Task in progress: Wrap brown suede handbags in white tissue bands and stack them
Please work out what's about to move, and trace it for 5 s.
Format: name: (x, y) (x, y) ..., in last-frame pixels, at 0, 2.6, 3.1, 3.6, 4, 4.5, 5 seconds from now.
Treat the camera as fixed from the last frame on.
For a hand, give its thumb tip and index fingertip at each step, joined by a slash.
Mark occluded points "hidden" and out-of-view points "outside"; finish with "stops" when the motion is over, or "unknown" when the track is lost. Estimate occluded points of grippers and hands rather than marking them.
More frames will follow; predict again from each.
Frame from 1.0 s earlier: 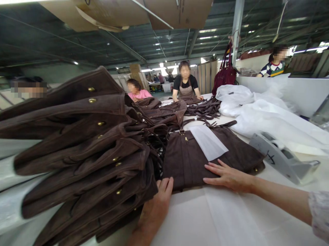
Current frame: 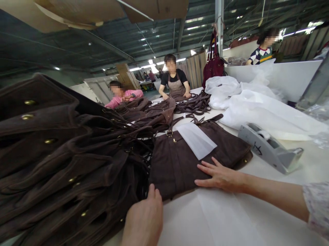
white tissue band: (196, 140) (199, 131) (195, 152) (193, 154) (192, 154) (194, 155) (197, 159)
left hand: (149, 209)/(158, 193) (196, 170)/(201, 172) (190, 176)/(199, 164) (190, 179)/(197, 179) (189, 183)/(193, 182) (198, 190)/(205, 177) (200, 190)/(206, 177)
right hand: (212, 182)/(196, 184) (196, 138)/(195, 137) (202, 155)/(203, 143) (204, 162)/(205, 144) (206, 172)/(204, 166) (222, 203)/(212, 190) (239, 244)/(234, 244)

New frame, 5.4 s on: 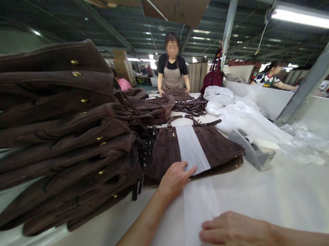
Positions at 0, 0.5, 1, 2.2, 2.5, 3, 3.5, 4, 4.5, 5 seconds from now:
brown suede handbag: (192, 151) (192, 151) (192, 151) (192, 151) (192, 151) (192, 151) (192, 151) (196, 160) stops
white tissue band: (192, 152) (193, 151) (192, 152) (191, 150) (192, 152) (191, 154) (192, 158) (194, 161) stops
left hand: (189, 180)/(198, 169) (189, 179)/(196, 169) (181, 183)/(194, 172) (176, 188)/(192, 175) (182, 193)/(194, 174) (183, 186)/(190, 181) (184, 188)/(187, 188) (183, 196)/(186, 199) (184, 195)/(188, 196) (183, 192)/(185, 196)
right hand: outside (215, 175)/(207, 161) (220, 184)/(204, 173) unknown

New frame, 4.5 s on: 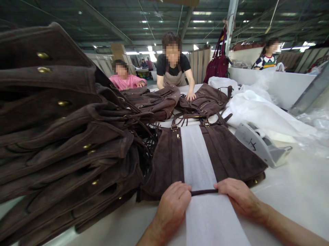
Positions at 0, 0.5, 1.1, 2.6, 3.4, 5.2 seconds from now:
brown suede handbag: (200, 159) (200, 159) (199, 159) (196, 151) stops
white tissue band: (198, 160) (198, 162) (196, 162) hidden (194, 157) (195, 146)
left hand: (189, 198)/(193, 198) (188, 195)/(190, 197) (187, 182)/(186, 184) unknown
right hand: (225, 196)/(220, 197) (223, 193)/(220, 195) (215, 189)/(205, 180) (284, 149)/(286, 153) (200, 146)/(201, 150) (262, 129)/(266, 133)

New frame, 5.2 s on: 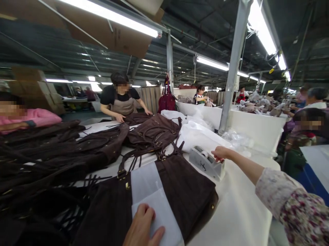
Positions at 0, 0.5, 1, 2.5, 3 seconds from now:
white tissue band: (152, 200) (156, 195) (149, 227) stops
left hand: (160, 225)/(157, 224) (162, 221)/(157, 218) outside/(157, 239) outside/(157, 243) outside/(156, 245)
right hand: (211, 154)/(214, 157) (227, 162)/(231, 163) (228, 202)/(234, 201) (142, 206)/(144, 200) (141, 217)/(146, 197)

